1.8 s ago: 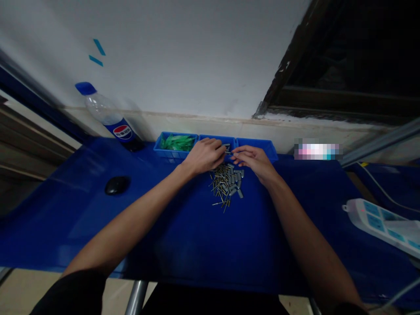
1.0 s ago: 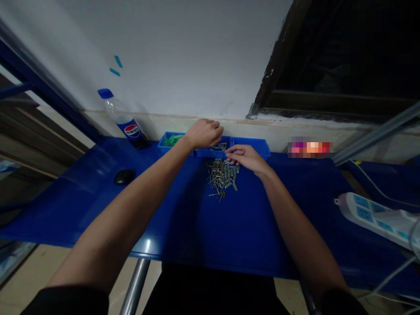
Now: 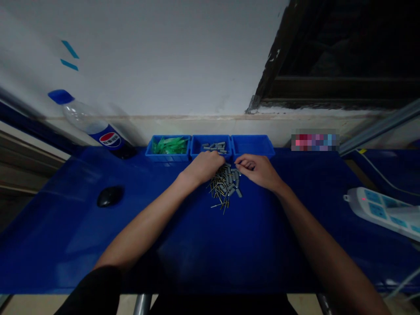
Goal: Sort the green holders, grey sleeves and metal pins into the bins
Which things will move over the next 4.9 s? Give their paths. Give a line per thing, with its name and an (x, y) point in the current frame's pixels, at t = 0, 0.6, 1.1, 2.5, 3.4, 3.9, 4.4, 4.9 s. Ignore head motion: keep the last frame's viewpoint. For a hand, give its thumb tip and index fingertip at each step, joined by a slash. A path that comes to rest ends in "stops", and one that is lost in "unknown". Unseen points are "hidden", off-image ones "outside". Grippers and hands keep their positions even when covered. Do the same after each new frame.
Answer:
grey sleeve: hidden hidden hidden (240, 171) (236, 164) (223, 150) hidden hidden
left hand: (216, 162)/(220, 166) (219, 164)/(222, 165) (227, 165)/(233, 165) (225, 160)/(231, 160) (231, 161)/(236, 160) (220, 151)/(224, 149) (227, 159)/(231, 160) (233, 163)/(237, 160)

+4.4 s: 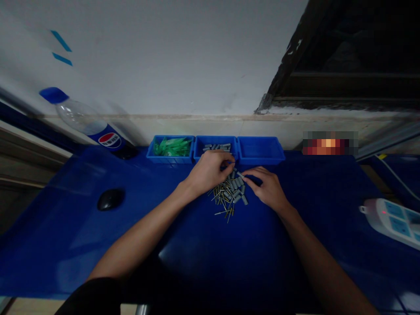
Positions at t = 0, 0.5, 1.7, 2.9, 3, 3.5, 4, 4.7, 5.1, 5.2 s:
grey sleeve: hidden hidden hidden hidden hidden hidden hidden (243, 178) (246, 172) (246, 170)
left hand: (232, 165)/(237, 165) (238, 169)/(244, 165) (231, 160)/(235, 162) (233, 164)/(238, 164) (234, 164)/(238, 164) (240, 168)/(245, 168) (228, 157)/(233, 157) (230, 159)/(235, 162) (235, 166)/(241, 165) (239, 171)/(245, 167)
right hand: (244, 178)/(239, 176) (248, 175)/(250, 172) (239, 180)/(231, 173) (248, 175)/(244, 172) (248, 174)/(246, 170) (248, 172)/(252, 164) (244, 178)/(238, 179) (249, 177)/(240, 173) (247, 175)/(247, 170) (247, 175)/(252, 166)

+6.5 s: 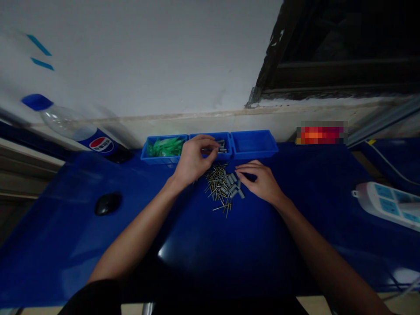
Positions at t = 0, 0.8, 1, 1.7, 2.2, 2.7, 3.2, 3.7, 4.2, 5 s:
grey sleeve: (234, 178) (239, 164) (238, 168) hidden hidden hidden hidden hidden hidden hidden
grey sleeve: hidden hidden hidden hidden (239, 174) (234, 166) (222, 149) hidden hidden hidden
grey sleeve: hidden hidden hidden hidden (239, 183) (239, 183) (240, 182) (242, 176) (242, 168) (231, 161)
left hand: (216, 149)/(221, 148) (235, 166)/(238, 160) (237, 168)/(241, 167) (219, 152)/(224, 150) (221, 154)/(227, 155) (234, 167)/(239, 164) (219, 151)/(223, 147) (223, 156)/(230, 156) (234, 166)/(237, 160) (228, 163)/(232, 162)
right hand: (239, 173)/(233, 174) (242, 167)/(245, 161) (239, 168)/(244, 165) (240, 177)/(229, 177) (240, 172)/(239, 170) (237, 170)/(235, 166) (240, 180)/(242, 177) (241, 176)/(239, 176) (241, 165)/(240, 164) (239, 165)/(240, 165)

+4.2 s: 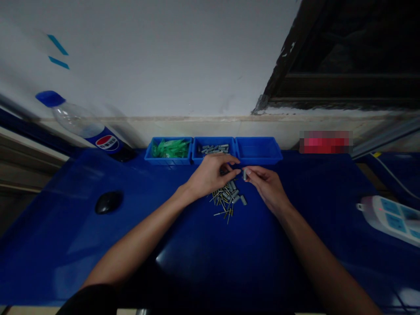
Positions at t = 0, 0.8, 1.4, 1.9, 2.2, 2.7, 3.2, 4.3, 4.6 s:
grey sleeve: (245, 174) (235, 166) hidden hidden hidden hidden hidden hidden hidden
grey sleeve: hidden hidden (232, 184) (237, 182) (241, 176) (234, 169) hidden hidden hidden
grey sleeve: hidden hidden hidden hidden (237, 194) (237, 194) (236, 193) (238, 171) (235, 170)
left hand: (238, 171)/(241, 166) (232, 168)/(236, 168) (223, 157)/(229, 157) (227, 160)/(232, 162) (235, 167)/(237, 165) (232, 163)/(234, 163) (226, 158)/(229, 158) (239, 170)/(242, 169) (236, 169)/(239, 169)
right hand: (245, 171)/(244, 170) (243, 171)/(244, 171) (236, 184)/(232, 181) (237, 183)/(233, 177) (240, 177)/(243, 173) (238, 180)/(240, 177) (236, 190)/(233, 188) (240, 178)/(245, 174) (240, 182)/(248, 173)

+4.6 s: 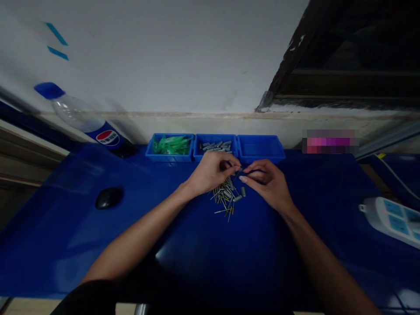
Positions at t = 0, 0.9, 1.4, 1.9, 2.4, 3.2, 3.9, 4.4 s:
grey sleeve: (243, 192) (243, 175) (241, 174) hidden hidden hidden hidden hidden
left hand: (238, 167)/(241, 167) (236, 164)/(241, 163) (242, 172)/(244, 173) (224, 152)/(226, 151) (228, 158)/(232, 159) (238, 172)/(243, 169) (223, 153)/(226, 149) (228, 158)/(231, 159)
right hand: (242, 180)/(250, 172) (244, 179)/(243, 176) (240, 179)/(245, 172) (241, 180)/(231, 174) (237, 181)/(231, 179) (244, 171)/(246, 171) (238, 183)/(234, 178) (234, 185)/(235, 181)

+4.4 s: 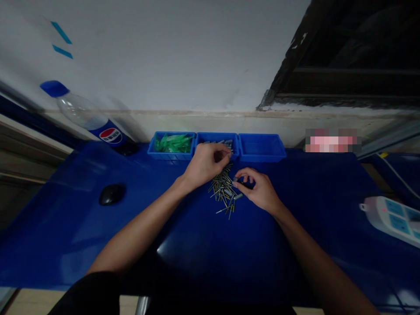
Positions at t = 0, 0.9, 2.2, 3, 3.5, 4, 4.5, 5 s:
grey sleeve: (234, 182) (241, 169) hidden hidden hidden hidden hidden hidden
grey sleeve: (238, 196) (238, 196) (238, 192) (241, 171) (231, 159) hidden hidden hidden
left hand: (228, 156)/(232, 157) (239, 170)/(243, 168) (232, 165)/(238, 165) (242, 173)/(243, 170) (231, 161)/(235, 157) (227, 159)/(231, 158) stops
right hand: (235, 184)/(235, 180) (242, 173)/(244, 169) (239, 194)/(239, 192) (243, 177)/(247, 170) (238, 180)/(239, 175) (230, 195)/(229, 194) (230, 192)/(229, 192) (229, 190)/(229, 189)

